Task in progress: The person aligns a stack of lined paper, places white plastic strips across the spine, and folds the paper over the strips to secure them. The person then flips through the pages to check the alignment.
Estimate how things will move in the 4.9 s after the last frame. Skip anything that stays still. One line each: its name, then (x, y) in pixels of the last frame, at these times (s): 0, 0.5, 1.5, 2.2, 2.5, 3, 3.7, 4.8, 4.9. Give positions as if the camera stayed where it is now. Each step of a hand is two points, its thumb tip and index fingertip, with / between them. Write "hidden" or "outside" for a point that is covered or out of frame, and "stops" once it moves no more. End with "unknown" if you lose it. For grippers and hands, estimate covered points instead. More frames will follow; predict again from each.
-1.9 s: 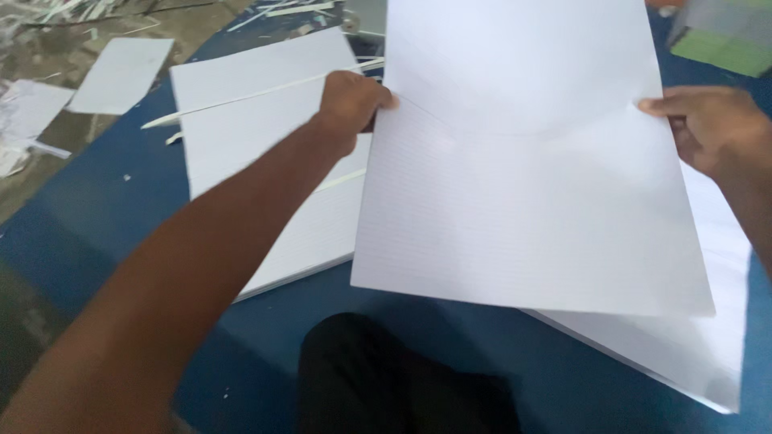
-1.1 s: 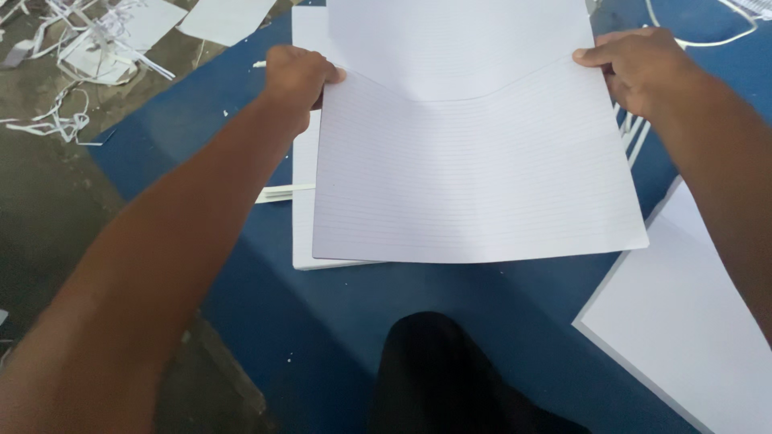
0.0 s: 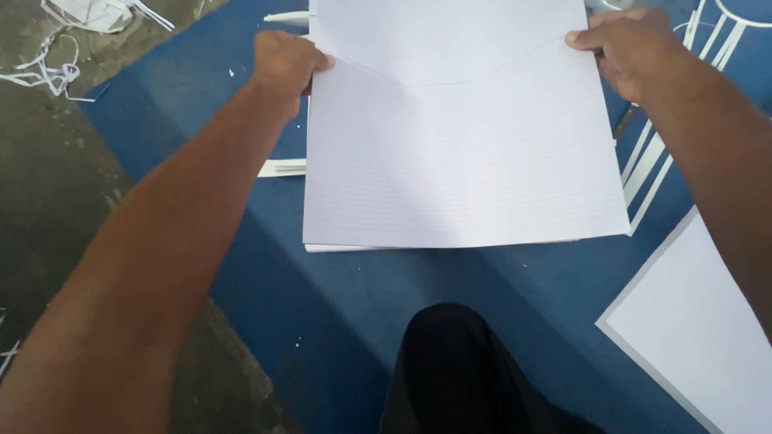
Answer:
left hand: (331, 58)/(320, 62) (328, 64)/(323, 64) (322, 80)/(316, 83) (326, 79)/(319, 74) (322, 77)/(310, 72) (320, 74)/(313, 77) stops
right hand: (572, 39)/(578, 31) (569, 42)/(574, 32) (579, 63)/(590, 58) (577, 75)/(589, 70) (577, 76)/(592, 69) (569, 78)/(579, 74) (568, 79)/(579, 74) (572, 69)/(581, 64) (570, 71)/(577, 68)

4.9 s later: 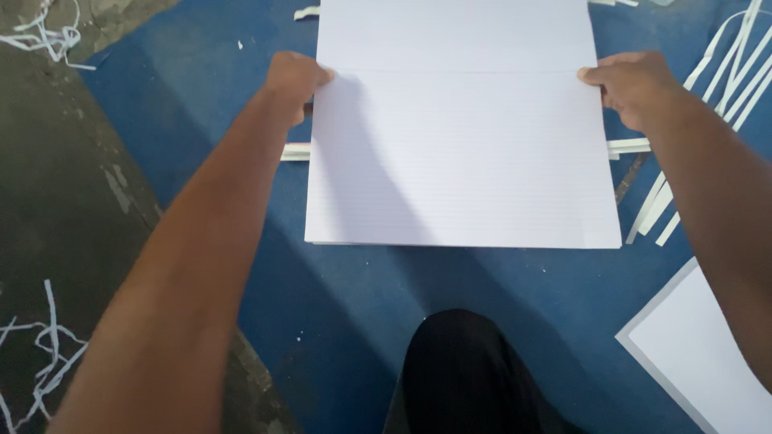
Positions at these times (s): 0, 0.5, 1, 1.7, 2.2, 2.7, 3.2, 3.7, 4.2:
bundle of lined paper sheets: (456, 72) (446, 68) (450, 64) (435, 98) stops
left hand: (330, 72)/(323, 72) (329, 43)/(313, 66) (337, 58)/(319, 71) (342, 63)/(329, 53) (374, 294)/(382, 287) (389, 288)/(376, 281) (387, 299)/(389, 264) (388, 305)/(394, 259) (518, 314)/(505, 305)
right hand: (583, 71)/(590, 68) (569, 49)/(566, 73) (575, 29)/(571, 60) (592, 82)/(600, 88) (512, 285)/(524, 292) (501, 273)/(507, 275) (495, 276)/(503, 277) (500, 299)/(507, 281) (587, 321)/(579, 312)

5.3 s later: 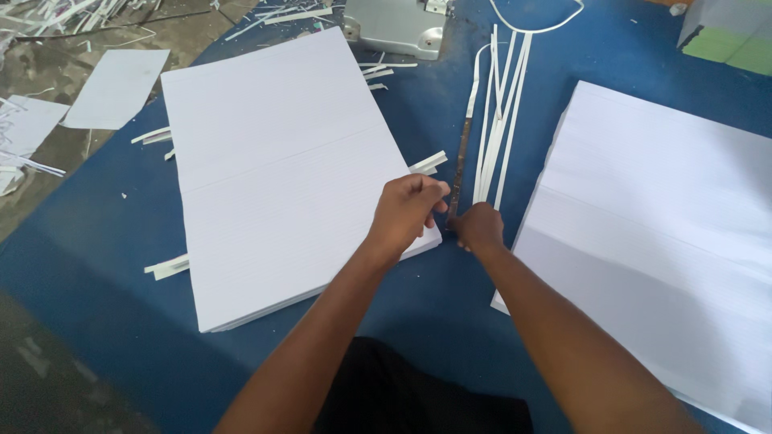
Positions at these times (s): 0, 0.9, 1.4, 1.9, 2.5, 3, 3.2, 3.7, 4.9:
white strip with dark printed underside: (468, 123) (466, 117) (481, 125) (521, 140) (470, 157) (380, 170) (348, 174) (324, 189) (316, 198)
left hand: (443, 185)/(445, 201) (467, 184)/(471, 193) (476, 174)/(471, 188) (455, 172)/(462, 179) (406, 183)/(409, 191) (294, 196)/(299, 206) (246, 206)/(252, 212) (202, 230)/(202, 232) (205, 241)/(203, 241)
right hand: (449, 220)/(459, 233) (454, 214)/(465, 227) (453, 205)/(468, 195) (451, 197)/(455, 204) (493, 145)/(488, 152) (466, 131)/(466, 141) (440, 135)/(441, 144) (427, 152)/(430, 158) (414, 161)/(427, 171)

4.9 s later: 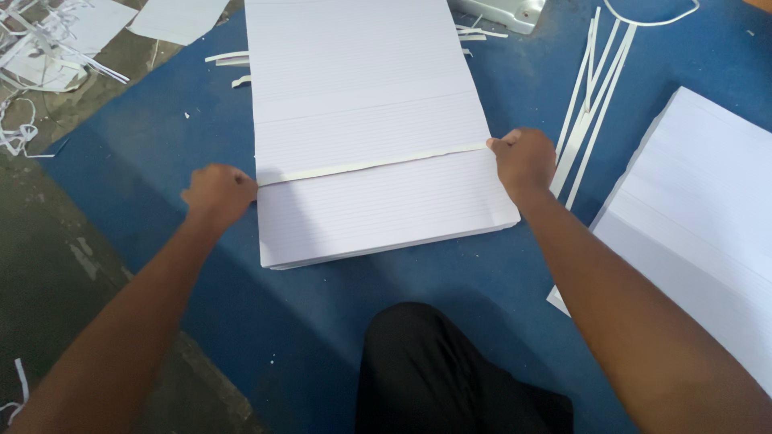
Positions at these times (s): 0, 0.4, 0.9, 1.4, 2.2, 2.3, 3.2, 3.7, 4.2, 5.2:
left hand: (253, 187)/(249, 187) (261, 182)/(249, 185) (264, 179)/(249, 181) (263, 164)/(247, 161) (404, 156)/(403, 136) (416, 168)/(412, 148) (472, 190)/(457, 159) (471, 190)/(459, 158) (480, 160)/(475, 149) (470, 148)/(476, 143)
right hand: (489, 143)/(500, 156) (488, 139)/(494, 142) (487, 140)/(499, 152) (495, 133)/(503, 145) (538, 153)/(544, 161) (534, 151)/(539, 157) (477, 154)/(499, 151) (481, 158)/(495, 153) (497, 157)/(501, 158) (502, 147)/(505, 145)

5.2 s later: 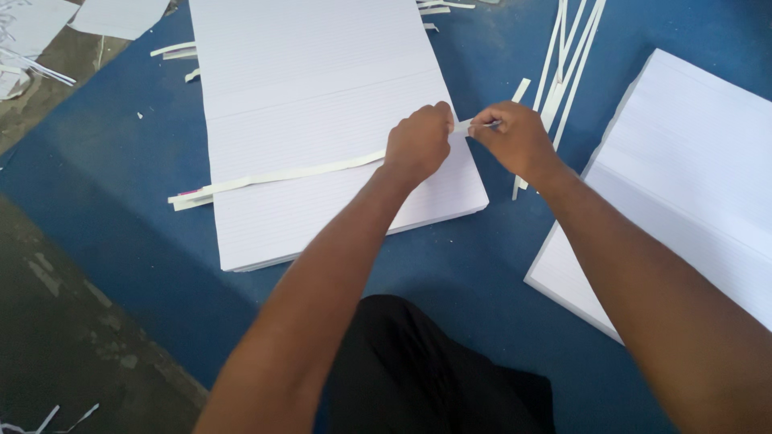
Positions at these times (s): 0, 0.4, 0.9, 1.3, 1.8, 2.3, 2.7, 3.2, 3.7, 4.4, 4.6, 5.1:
white strip with dark printed underside: (352, 162) (351, 168) (417, 131) (434, 60) (381, 88) (339, 163) (334, 164) (339, 162) (341, 169) (343, 163) (342, 162) (335, 167)
left hand: (437, 133)/(444, 127) (423, 127)/(420, 129) (410, 132)/(402, 138) (375, 117)/(365, 126) (286, 109)/(281, 119) (216, 190)/(201, 197) (212, 193)/(185, 191) (217, 185)/(221, 194) (245, 185)/(230, 194) (240, 181)/(236, 191) (238, 183)/(231, 194) (237, 184)/(228, 197)
right hand: (470, 130)/(474, 128) (471, 129)/(474, 134) (503, 121)/(512, 131) (559, 107)/(552, 119) (518, 115)/(521, 118) (459, 135)/(476, 140) (450, 140)/(489, 121) (454, 137)/(468, 151) (439, 153)/(471, 168) (447, 140)/(470, 139) (422, 137)/(450, 105) (337, 205)/(349, 174)

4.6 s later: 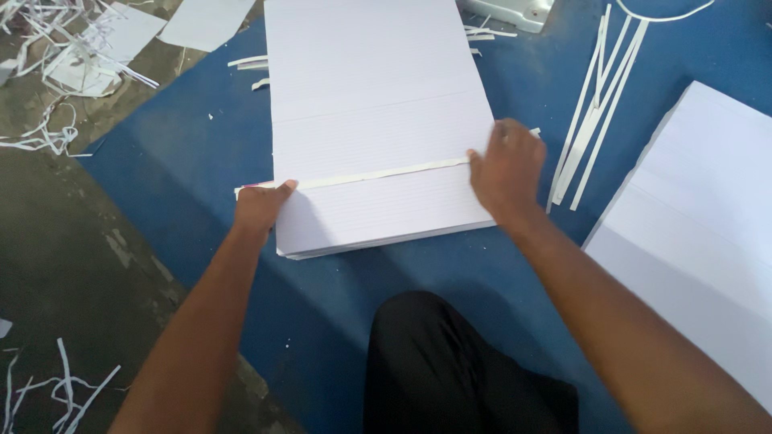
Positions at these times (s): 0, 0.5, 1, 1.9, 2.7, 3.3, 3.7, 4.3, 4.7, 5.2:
thin white strip: (581, 101) (581, 101) (581, 101) (581, 101) (581, 101) (581, 101) (581, 101) (578, 107) (574, 86) (536, 57)
left hand: (293, 184)/(285, 194) (291, 185)/(281, 197) (290, 185)/(278, 196) (290, 182)/(282, 194) (288, 184)/(254, 191) (290, 156)/(277, 172) (360, 154)/(347, 165) (502, 165)/(488, 169) (569, 106)/(547, 143) (522, 69)/(524, 80)
right hand: (470, 151)/(498, 123) (385, 209)/(398, 182) (380, 205)/(392, 178) (410, 190)/(427, 177) (441, 178)/(455, 166) (487, 138)/(491, 141) (550, 193)/(562, 216) (556, 186)/(551, 195) (564, 131)/(555, 142) (527, 80)/(504, 97)

